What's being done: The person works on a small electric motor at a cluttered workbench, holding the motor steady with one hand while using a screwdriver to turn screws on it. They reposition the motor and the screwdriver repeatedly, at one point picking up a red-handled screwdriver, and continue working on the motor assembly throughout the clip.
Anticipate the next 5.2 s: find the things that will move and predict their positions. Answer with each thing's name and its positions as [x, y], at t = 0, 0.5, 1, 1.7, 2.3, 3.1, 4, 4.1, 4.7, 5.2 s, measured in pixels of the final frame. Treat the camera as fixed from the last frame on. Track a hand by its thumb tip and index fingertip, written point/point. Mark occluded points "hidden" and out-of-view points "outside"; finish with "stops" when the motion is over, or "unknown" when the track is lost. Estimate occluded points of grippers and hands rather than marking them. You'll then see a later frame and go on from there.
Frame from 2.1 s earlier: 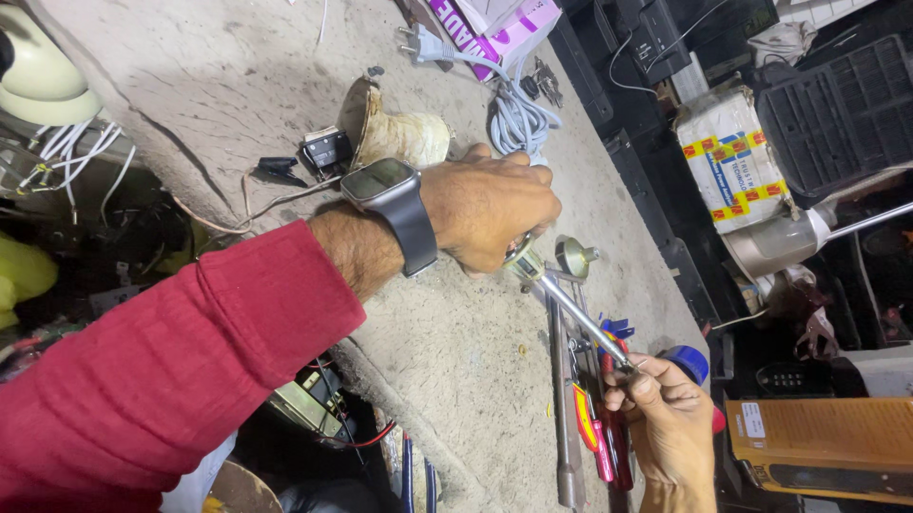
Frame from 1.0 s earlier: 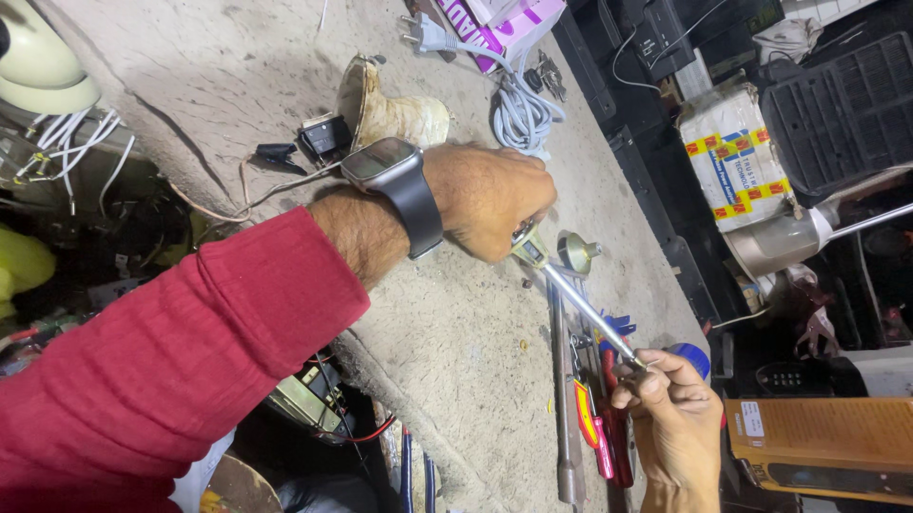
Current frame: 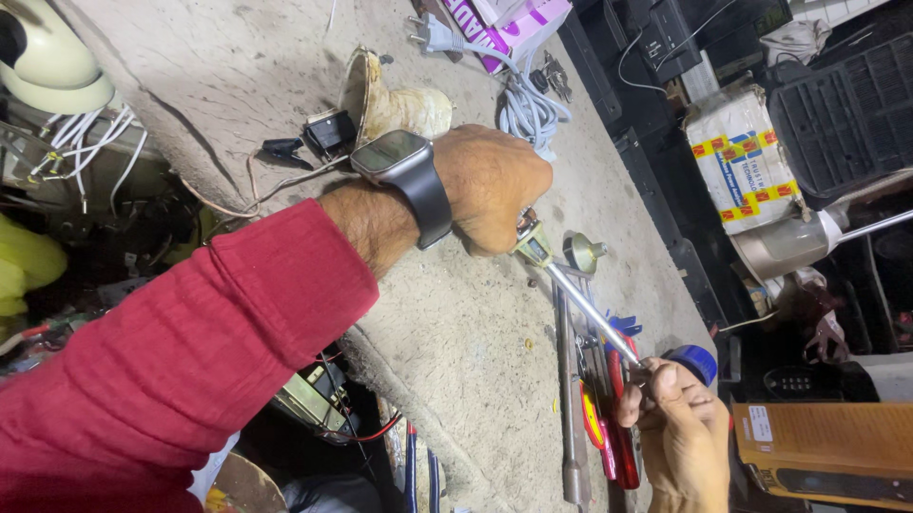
hand blender motor with long metal shaft: [534, 247] [530, 257] [527, 263] [527, 261] [522, 257] [520, 260] [515, 262] [515, 262] [513, 258] [513, 239]
small metal blender blade: [641, 375] [630, 378] [549, 234] [542, 228] hidden hidden [603, 401] [602, 400] [596, 389] [584, 367]
left hand: [474, 231]/[485, 218] [476, 242]/[490, 224] [483, 266]/[513, 226] [486, 263]/[517, 229] [483, 262]/[518, 230] [542, 234]/[515, 215] [524, 220]/[514, 218] [526, 215]/[511, 216] [535, 213]/[525, 206] [486, 280]/[490, 281]
right hand: [671, 369]/[643, 372] [630, 385]/[635, 367] [559, 248]/[561, 234] [541, 233]/[554, 233] [540, 227]/[548, 230] [540, 217]/[547, 224] [591, 418]/[609, 384] [589, 413]/[603, 385] [580, 404]/[595, 374] [570, 381]/[584, 356]

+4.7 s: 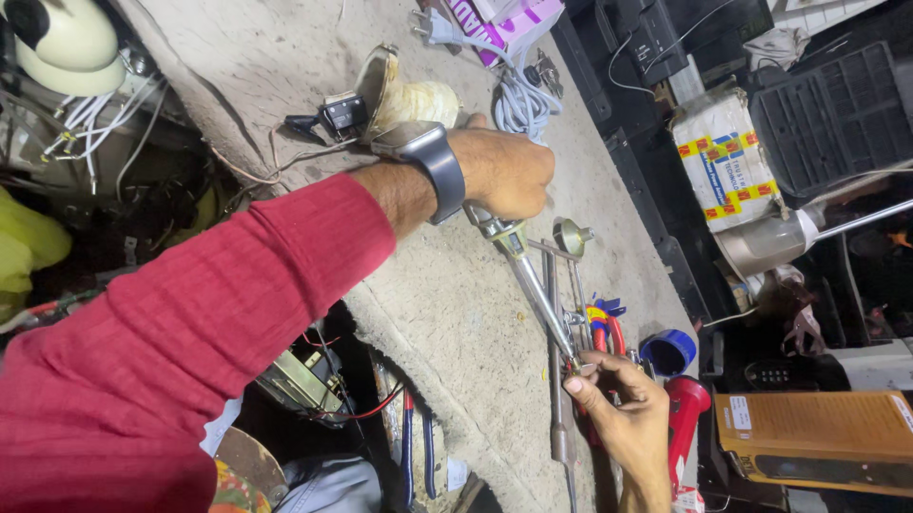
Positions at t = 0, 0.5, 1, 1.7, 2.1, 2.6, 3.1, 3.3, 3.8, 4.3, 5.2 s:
hand blender motor with long metal shaft: [508, 242] [509, 220] [510, 231] stops
small metal blender blade: [585, 370] [574, 349] [569, 350] [572, 352] [572, 353] [572, 351] [573, 352] [573, 353] [575, 349] [568, 349] [567, 348]
left hand: [529, 199]/[519, 193] [483, 258]/[487, 260] [456, 274]/[456, 266] [457, 278]/[464, 268] [456, 272]/[460, 265] [463, 274]/[473, 264] [464, 280]/[467, 270] [467, 282]/[471, 272] [459, 275]/[464, 265] [470, 282]/[476, 268] [461, 280]/[457, 270]
right hand: [570, 384]/[585, 356] [561, 362]/[574, 339] [555, 362]/[567, 337] [556, 364]/[568, 342] [556, 365]/[567, 342] [557, 364]/[569, 341] [558, 366]/[573, 343] [559, 365]/[573, 345] [569, 360]/[577, 340] stops

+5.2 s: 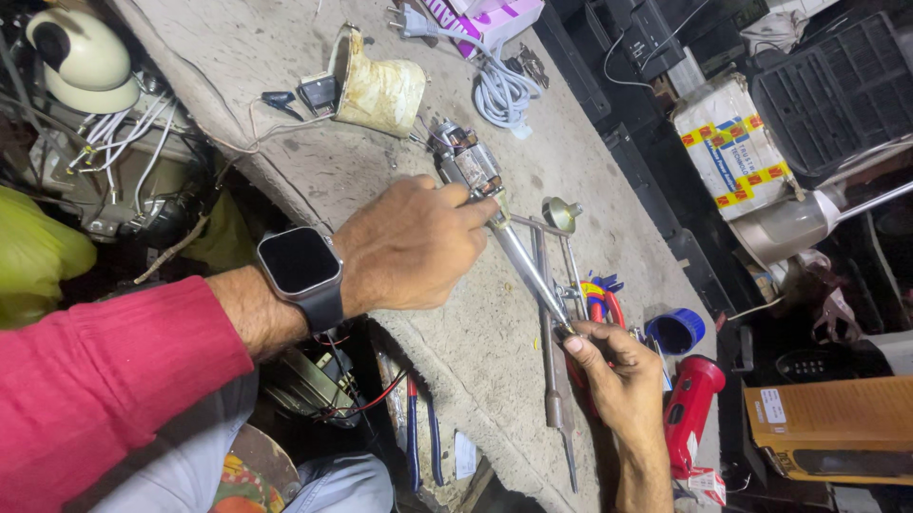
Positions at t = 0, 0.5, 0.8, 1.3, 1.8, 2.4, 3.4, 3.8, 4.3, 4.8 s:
left hand: [450, 260]/[446, 251] [452, 265]/[456, 253] [454, 273]/[465, 257] [459, 260]/[460, 251] [459, 259]/[458, 254] [449, 269]/[449, 259] [456, 262]/[454, 254] [455, 255]/[462, 242] [458, 259]/[460, 247] [455, 260]/[449, 253]

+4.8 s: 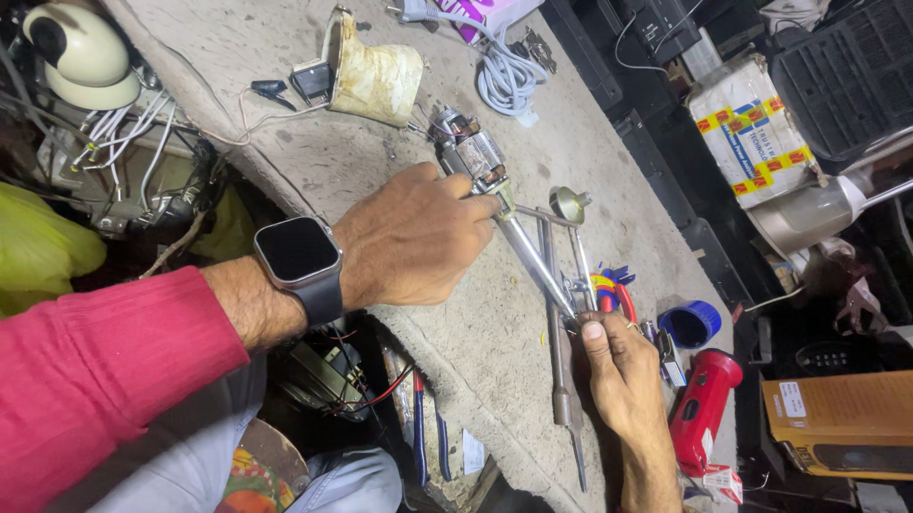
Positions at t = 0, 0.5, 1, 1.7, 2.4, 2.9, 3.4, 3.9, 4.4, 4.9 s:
small metal blender blade: [578, 323] [583, 332] [571, 349] [577, 345] [587, 341] stops
right hand: [591, 323]/[585, 323] [596, 324]/[586, 336] [553, 359]/[572, 344] [559, 352]/[574, 351] [572, 351]/[579, 345] [578, 349]/[583, 343] [577, 349]/[579, 343] [593, 340]/[584, 343] [603, 337]/[588, 340] [607, 335]/[584, 343]

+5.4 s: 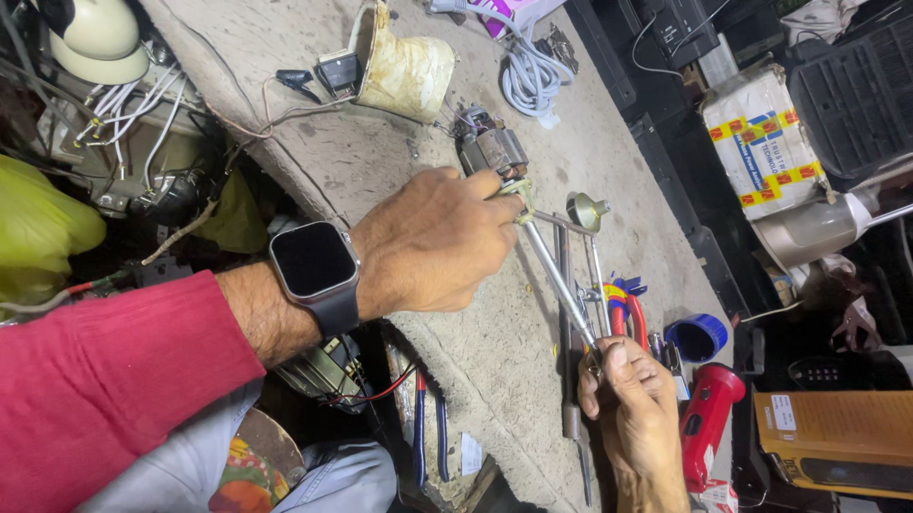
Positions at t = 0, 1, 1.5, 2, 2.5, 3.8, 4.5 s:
hand blender motor with long metal shaft: [518, 200] [519, 197] [512, 208] [511, 208] [512, 206] [505, 216] [505, 216]
small metal blender blade: [598, 355] [602, 350] [573, 349] hidden hidden hidden hidden
left hand: [474, 261]/[474, 249] [468, 266]/[464, 254] [477, 252]/[474, 248] [483, 248]/[490, 238] [486, 245]/[484, 236] [470, 247]/[463, 239] [135, 317]/[337, 326]
right hand: [623, 348]/[593, 353] [628, 343]/[597, 348] [575, 354]/[571, 370] [651, 340]/[644, 326] outside/[379, 437] [430, 482]/[375, 434] [404, 415]/[333, 396]

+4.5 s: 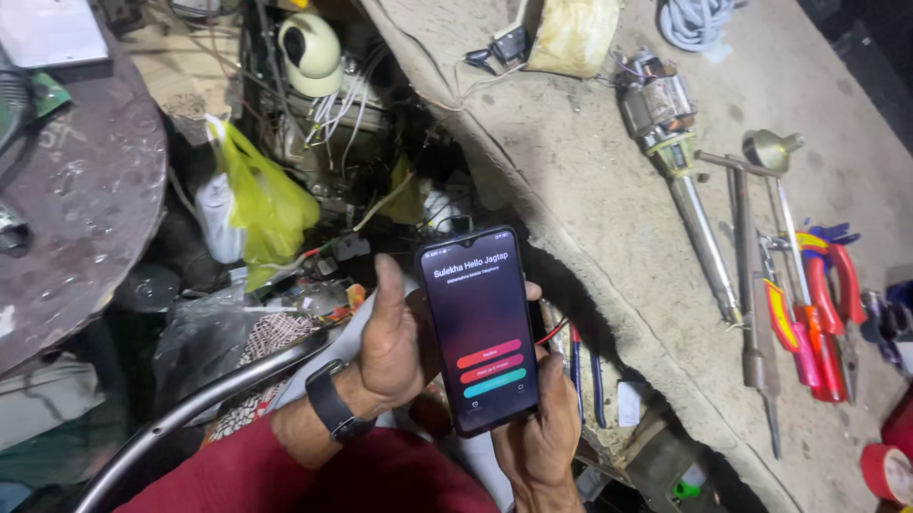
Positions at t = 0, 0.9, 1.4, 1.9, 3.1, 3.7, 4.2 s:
hand blender motor with long metal shaft: [673, 157] [673, 157] [673, 157] [673, 157] [673, 157] [679, 156] [708, 139]
black smartphone: [479, 331] [460, 319] [457, 318] [456, 311] hidden hidden hidden
left hand: [373, 259]/[509, 272] [393, 262]/[510, 290] [386, 254]/[508, 285] [379, 240]/[504, 259] [687, 108]/[726, 66] [639, 162]/[687, 134] [675, 154]/[692, 115]
right hand: [569, 359]/[502, 338] [481, 372]/[461, 338] [505, 376]/[462, 335] [544, 340]/[460, 325] [644, 442]/[575, 408] [728, 306]/[773, 282] [817, 307]/[839, 279]

